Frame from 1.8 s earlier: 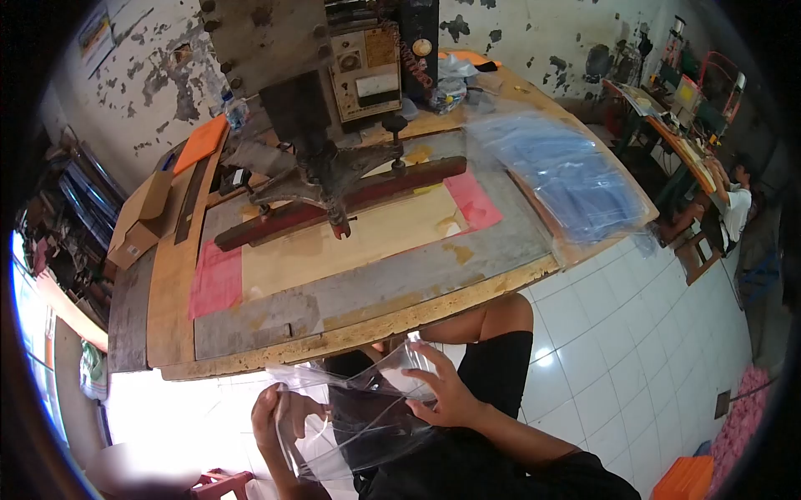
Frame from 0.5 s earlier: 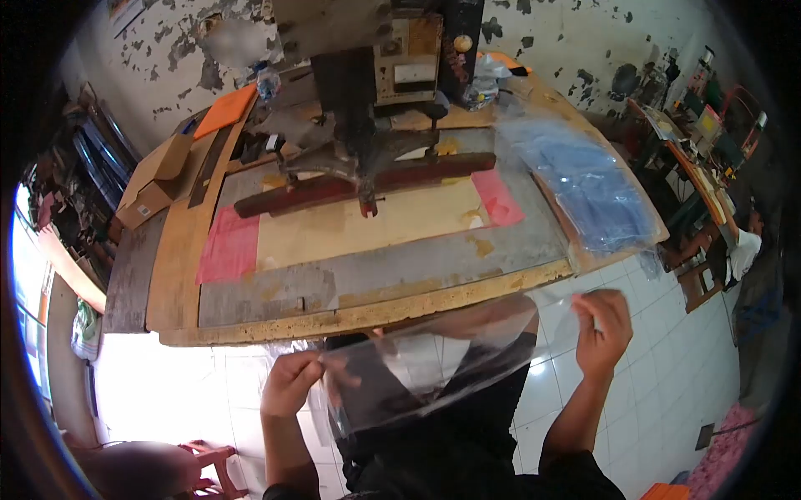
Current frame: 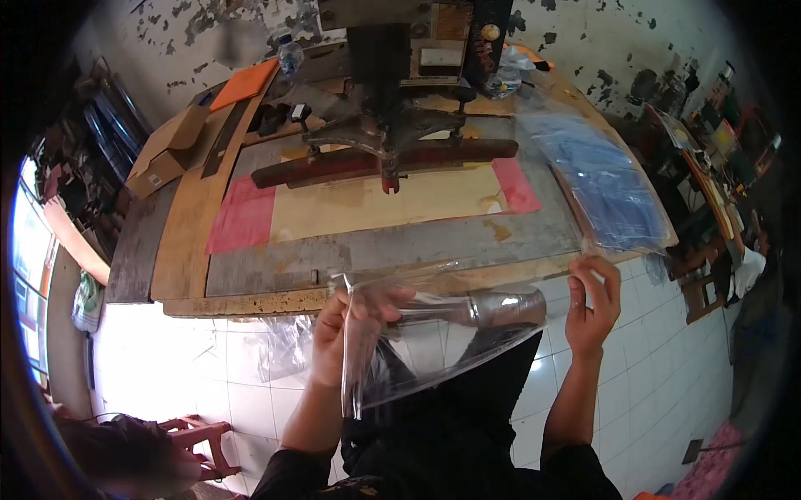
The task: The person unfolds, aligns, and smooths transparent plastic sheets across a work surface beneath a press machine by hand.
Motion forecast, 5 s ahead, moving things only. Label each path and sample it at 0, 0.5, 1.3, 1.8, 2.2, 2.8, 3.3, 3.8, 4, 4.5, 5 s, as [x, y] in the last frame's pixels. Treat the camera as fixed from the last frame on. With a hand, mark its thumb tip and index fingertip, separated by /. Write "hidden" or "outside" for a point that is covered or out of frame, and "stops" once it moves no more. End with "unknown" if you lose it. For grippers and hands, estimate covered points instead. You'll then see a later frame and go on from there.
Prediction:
clear plastic sheet: [441, 322] [460, 347] [464, 374] [472, 361] [467, 366] [462, 364] [438, 294] [425, 281] stops
left hand: [349, 313]/[360, 312] [420, 328]/[409, 321] [460, 334]/[464, 313] [423, 346]/[416, 324] [405, 348]/[401, 347] [398, 344]/[393, 341] [348, 256]/[342, 244] [341, 238]/[334, 213] [341, 242]/[337, 217] [345, 240]/[337, 233] [337, 239]/[326, 211]
right hand: [575, 275]/[578, 264] [558, 294]/[555, 286] [477, 335]/[473, 306] [509, 296]/[501, 284] [524, 283]/[513, 277] [522, 275]/[510, 275] [521, 219]/[515, 223] [506, 215]/[505, 223] [509, 214]/[505, 221] [514, 217]/[510, 219] [520, 233]/[508, 218]

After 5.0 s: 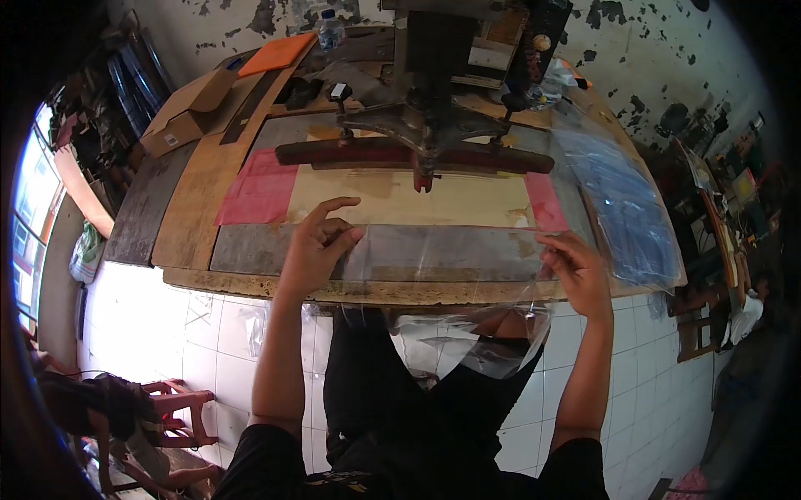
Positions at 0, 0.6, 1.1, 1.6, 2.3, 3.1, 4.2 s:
clear plastic sheet: [448, 295] [442, 297] [444, 291] [444, 292] [447, 293] [438, 273] [426, 264]
left hand: [361, 232]/[352, 201] [363, 241]/[363, 214] [364, 245]/[365, 218] [365, 245]/[367, 222] [364, 246]/[363, 221] [357, 218]/[351, 197] [339, 198]/[348, 186]
right hand: [548, 256]/[539, 238] [542, 261]/[546, 258] [542, 257]/[545, 255] [543, 257]/[547, 256] [545, 256]/[550, 255] [527, 216]/[540, 211] [492, 199]/[499, 188]

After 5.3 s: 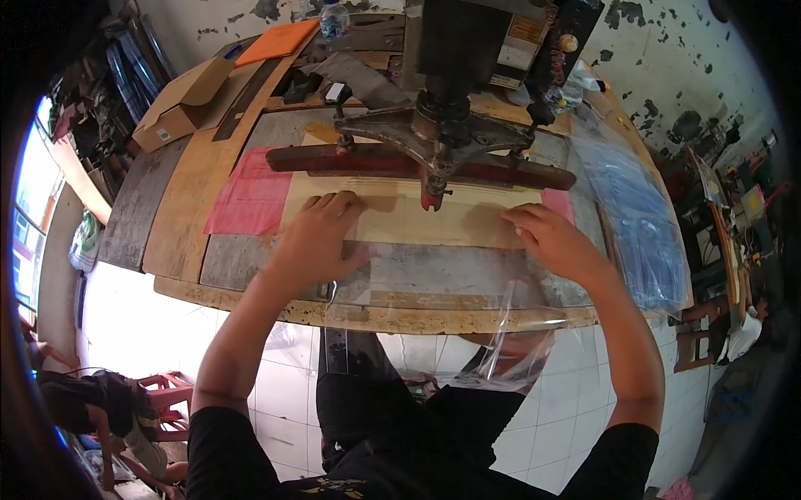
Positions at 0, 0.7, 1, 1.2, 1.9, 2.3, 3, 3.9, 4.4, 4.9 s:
clear plastic sheet: [436, 290] [435, 293] [437, 293] [439, 293] [436, 289] [433, 280] [421, 270] [423, 269] [431, 266] [434, 271]
left hand: [366, 251]/[362, 206] [369, 246]/[366, 210] [371, 247]/[371, 215] [369, 245]/[370, 215] [366, 244]/[368, 212] [363, 231]/[368, 201] [360, 230]/[367, 200] [364, 230]/[368, 199] [363, 229]/[368, 197] [359, 240]/[355, 216]
right hand: [518, 237]/[510, 217] [516, 249]/[507, 222] [518, 251]/[508, 226] [520, 255]/[509, 227] [515, 244]/[510, 223] [514, 232]/[506, 208] [512, 225]/[506, 207] [515, 226]/[508, 206] [514, 225]/[509, 205] [516, 236]/[515, 214]

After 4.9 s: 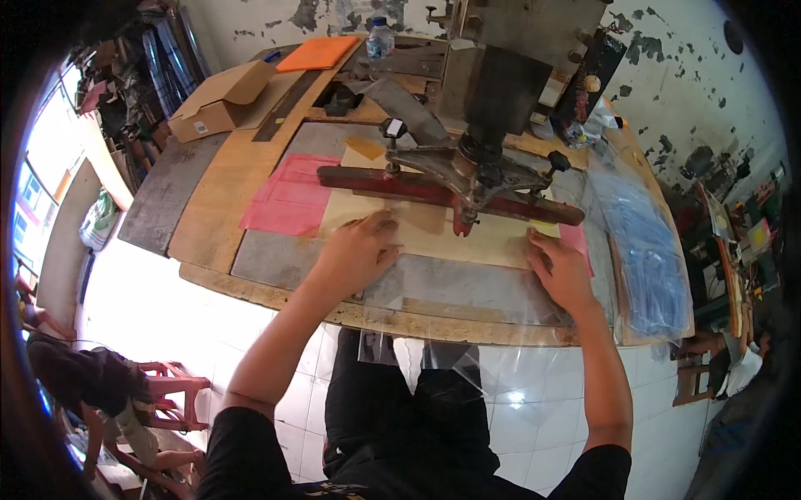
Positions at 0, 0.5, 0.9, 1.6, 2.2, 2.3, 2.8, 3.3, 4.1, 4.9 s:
clear plastic sheet: [461, 285] [457, 287] [456, 287] [457, 286] [457, 286] [457, 286] [456, 286] [456, 285] [455, 286] [456, 303]
left hand: [395, 251]/[392, 229] [386, 267]/[382, 242] [384, 264]/[379, 246] [382, 261]/[379, 245] [382, 261]/[377, 246] [381, 261]/[377, 247] [372, 260]/[375, 248] [366, 262]/[375, 248] stops
right hand: [535, 259]/[535, 240] [576, 290]/[575, 271] [576, 292]/[573, 281] [574, 293]/[572, 287] [572, 292]/[572, 288] [572, 292]/[572, 288] [572, 292]/[572, 289] [571, 292]/[572, 289] [571, 292]/[571, 288] [560, 290]/[573, 264]

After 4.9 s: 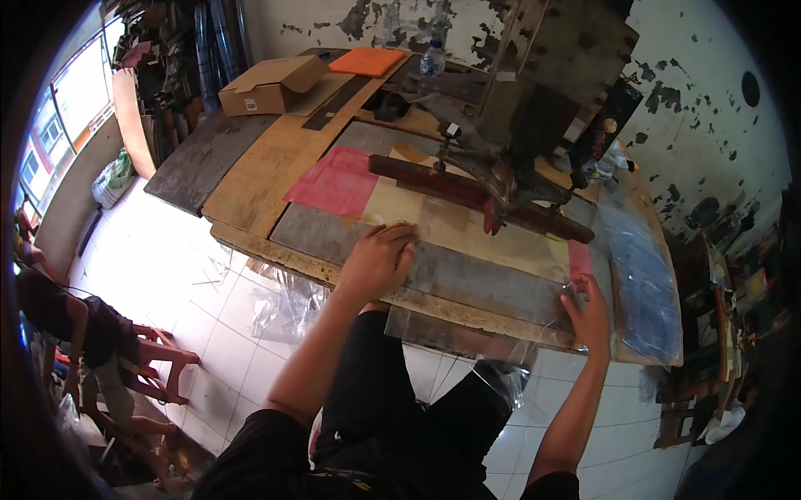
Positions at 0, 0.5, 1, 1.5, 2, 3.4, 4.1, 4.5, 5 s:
clear plastic sheet: [478, 294] [483, 291] [499, 299] [491, 298] [487, 303] [484, 307] [452, 315] [389, 296] [346, 326]
left hand: [407, 248]/[414, 237] [416, 248]/[410, 232] [422, 254]/[405, 217] [392, 251]/[385, 217] [400, 264]/[391, 229] [393, 270]/[372, 247] [469, 338]/[468, 311] [396, 325]/[384, 309] [263, 246]/[285, 239]
right hand: [566, 296]/[579, 275] [589, 324]/[586, 317] [608, 350]/[607, 341] [600, 351]/[600, 344] [602, 340]/[601, 331] [578, 351]/[579, 346] [517, 396]/[518, 366] [453, 380]/[447, 353] [410, 394]/[403, 375]

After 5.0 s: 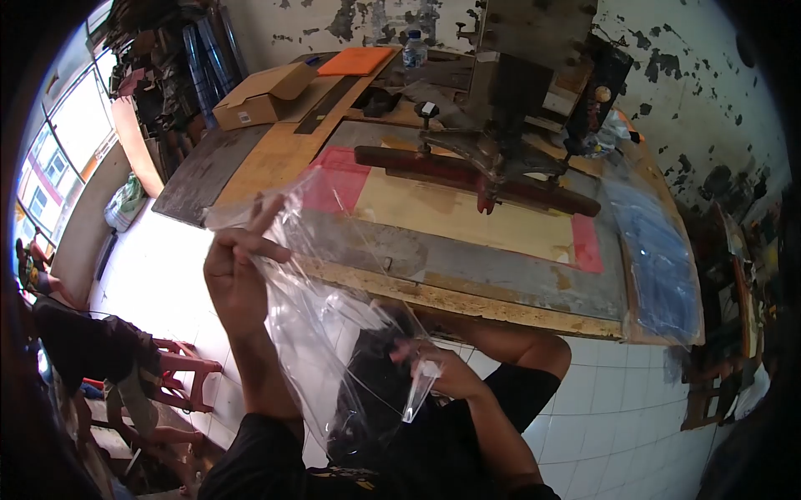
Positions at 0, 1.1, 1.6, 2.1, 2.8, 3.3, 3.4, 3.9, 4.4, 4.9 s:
clear plastic sheet: [332, 319] [431, 343] [463, 376] [471, 366] [464, 371] [475, 360] [476, 360] [486, 362] [485, 334] [480, 335]
left hand: [236, 244]/[259, 237] [464, 334]/[463, 317] [463, 326]/[470, 304] [453, 328]/[461, 311] [465, 328]/[470, 308] [464, 317]/[446, 307] [467, 315]/[449, 305] [472, 308]/[443, 296] [427, 285]/[425, 279] [420, 274]/[417, 251]
right hand: [410, 386]/[403, 368] [451, 379]/[487, 285] [485, 332]/[488, 291] [492, 346]/[511, 280] [487, 325]/[488, 297] [517, 296]/[522, 286] [520, 294]/[525, 286] [546, 286]/[543, 281] [573, 275]/[571, 275] [574, 273]/[569, 276]

